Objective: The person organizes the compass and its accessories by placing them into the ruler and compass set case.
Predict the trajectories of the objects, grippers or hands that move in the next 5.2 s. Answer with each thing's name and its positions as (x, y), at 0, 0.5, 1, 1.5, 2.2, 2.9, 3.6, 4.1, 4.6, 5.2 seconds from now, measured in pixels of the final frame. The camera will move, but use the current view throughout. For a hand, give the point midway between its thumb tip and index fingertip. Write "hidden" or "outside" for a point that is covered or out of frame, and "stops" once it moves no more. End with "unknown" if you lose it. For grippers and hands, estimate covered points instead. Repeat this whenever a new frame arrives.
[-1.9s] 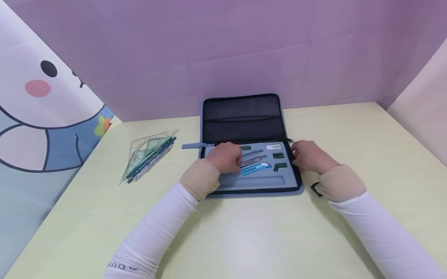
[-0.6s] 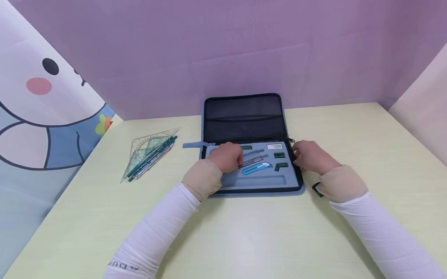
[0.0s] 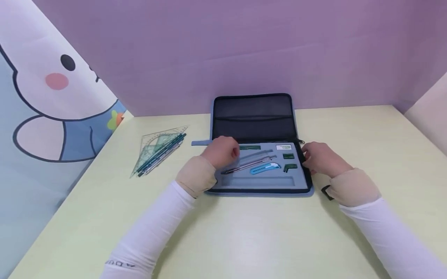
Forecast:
silver metal compass: (163, 159) (163, 159) (163, 159) (168, 153) (169, 156) (187, 155) (221, 156) (239, 159) (247, 159) (248, 158)
left hand: (234, 156) (187, 148) (162, 155) (163, 155) (168, 158) (188, 155) (219, 157) (235, 160) (244, 161) (248, 158)

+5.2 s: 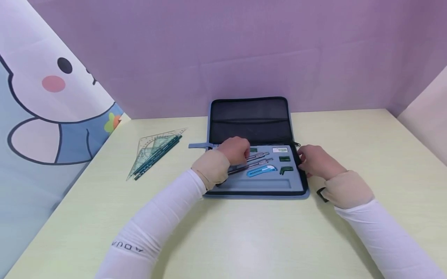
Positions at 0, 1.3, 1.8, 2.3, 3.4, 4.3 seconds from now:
green pencil: (155, 156) (155, 156) (155, 156) (155, 156) (158, 155) (173, 154)
left hand: (245, 160) (243, 156) (197, 148) (158, 149) (153, 156) (168, 155)

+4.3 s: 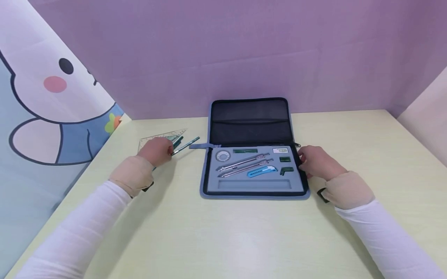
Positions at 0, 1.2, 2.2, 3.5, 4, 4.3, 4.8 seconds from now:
green pencil: (172, 153) (228, 165) (250, 181) (255, 187) stops
left hand: (169, 155) (215, 167) (243, 183) (249, 188) (249, 187) (248, 187) (224, 172)

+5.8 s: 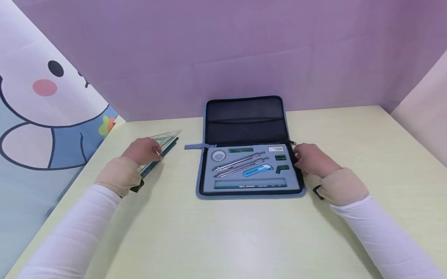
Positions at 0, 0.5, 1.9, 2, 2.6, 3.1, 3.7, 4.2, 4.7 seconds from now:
green pencil: (156, 162) (157, 162) (172, 160) (176, 160) (194, 163) (219, 168) (237, 180) (253, 182) (255, 183)
left hand: (159, 156) (156, 160) (171, 159) (175, 159) (193, 163) (213, 172) (235, 181) (249, 184) (253, 185)

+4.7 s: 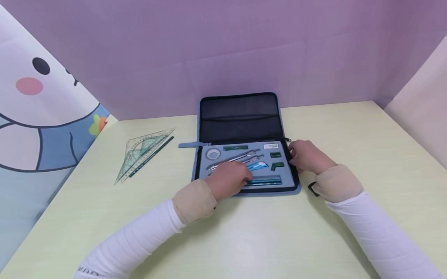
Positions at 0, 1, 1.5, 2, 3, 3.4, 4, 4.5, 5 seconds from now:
green pencil: (152, 157) (152, 157) (152, 157) (152, 157) (152, 157) (151, 155) (151, 157) (157, 158) (174, 158)
left hand: (248, 183) (248, 183) (245, 180) (211, 163) (145, 155) (144, 157) (144, 158) (153, 160) (169, 159)

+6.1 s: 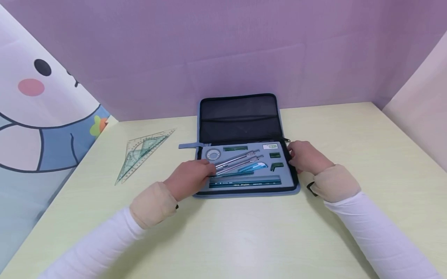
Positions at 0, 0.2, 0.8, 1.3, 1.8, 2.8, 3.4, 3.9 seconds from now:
green pencil: (219, 176) (225, 177) (243, 179) stops
left hand: (210, 177) (216, 178) (231, 180) (235, 180) stops

